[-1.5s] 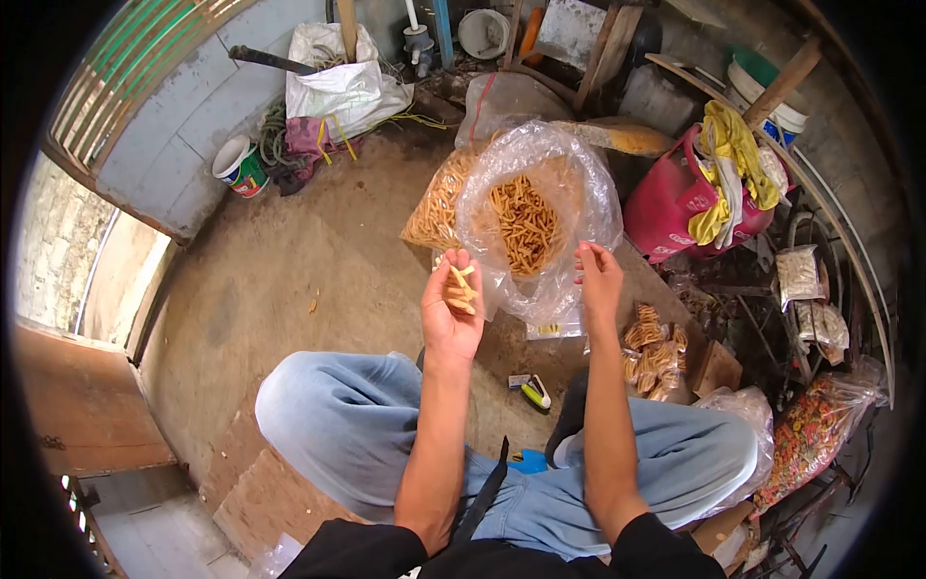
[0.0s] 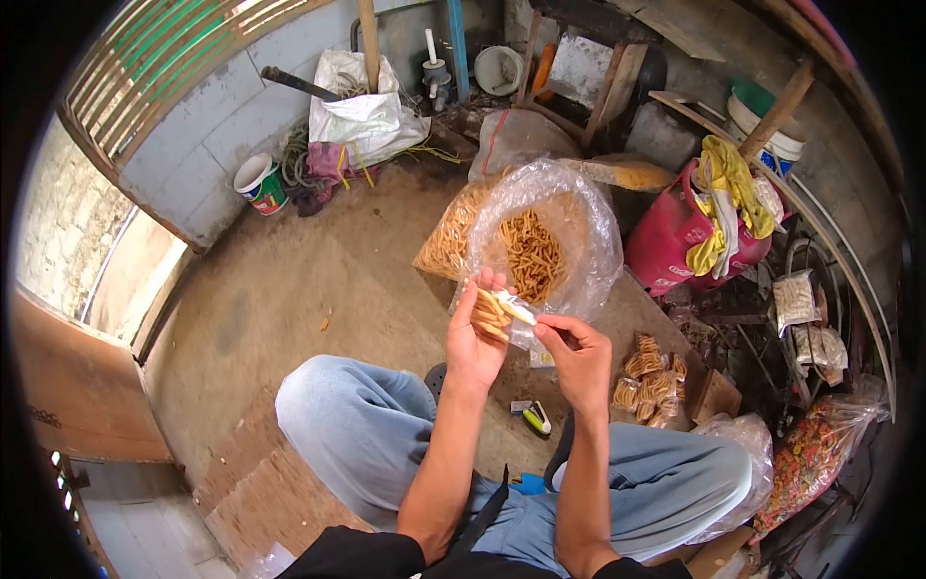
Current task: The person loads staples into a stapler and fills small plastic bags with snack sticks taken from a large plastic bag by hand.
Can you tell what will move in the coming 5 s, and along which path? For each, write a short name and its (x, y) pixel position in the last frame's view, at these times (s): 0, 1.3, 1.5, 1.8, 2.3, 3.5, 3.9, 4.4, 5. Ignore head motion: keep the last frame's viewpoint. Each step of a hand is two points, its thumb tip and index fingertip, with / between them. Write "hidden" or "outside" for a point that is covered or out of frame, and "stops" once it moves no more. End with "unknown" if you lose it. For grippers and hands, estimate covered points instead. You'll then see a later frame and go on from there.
small clear plastic bag of snack sticks: (495, 316) (508, 318) (509, 316) (471, 308) (486, 310) (516, 310) (518, 316) (516, 313) (524, 320)
snack stick: (519, 313) (513, 294) hidden hidden hidden hidden hidden hidden hidden
snack stick: hidden hidden hidden hidden hidden (573, 323) (557, 312) (551, 307) (541, 309)
left hand: (466, 284)/(477, 276) (504, 298)/(511, 284) (495, 292)/(505, 286) (454, 289)/(463, 282) (469, 288)/(482, 285) (483, 290)/(503, 276) (487, 295)/(497, 275) (486, 295)/(496, 274) (498, 297)/(508, 281)
right hand: (538, 328)/(539, 319) (534, 316)/(537, 310) (542, 313)/(545, 303) (587, 288)/(582, 283) (548, 276)/(547, 259) (599, 330)/(604, 320) (573, 329)/(582, 322) (567, 339)/(574, 335) (558, 331)/(573, 319)

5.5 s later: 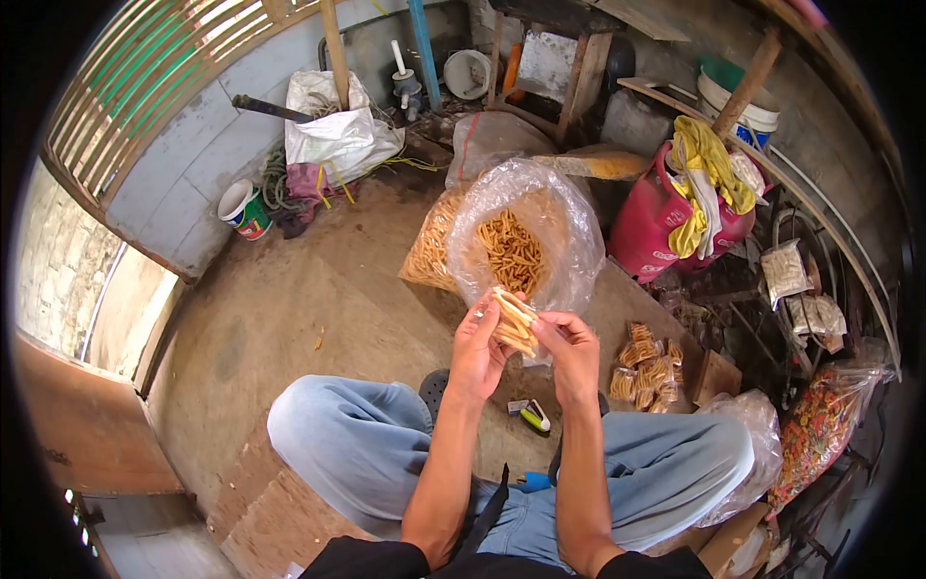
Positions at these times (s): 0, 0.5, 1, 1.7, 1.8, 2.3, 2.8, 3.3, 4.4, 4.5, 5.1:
small clear plastic bag of snack sticks: (515, 323) (514, 327) (478, 313) (464, 306) (465, 304) (466, 300) (483, 304) (491, 312) (502, 320) (503, 319) (527, 328)
curved snack stick: hidden hidden hidden hidden hidden (539, 267) (547, 315) (528, 314) (521, 313) (523, 312) hidden
left hand: (495, 304)/(505, 289) (506, 311)/(511, 299) (466, 301)/(474, 291) (437, 296)/(456, 285) (435, 296)/(459, 282) (439, 298)/(460, 283) (455, 299)/(474, 281) (463, 303)/(482, 285) (473, 305)/(492, 289) (476, 305)/(496, 290) (504, 320)/(511, 303)
right hand: (539, 324)/(540, 314) (539, 321)/(540, 316) (577, 308)/(569, 299) (527, 289)/(527, 285) (528, 290)/(528, 288) (554, 268)/(554, 264) (570, 331)/(572, 320) (546, 335)/(550, 322) (538, 335)/(544, 328) (539, 334)/(548, 326) (559, 328)/(558, 320)

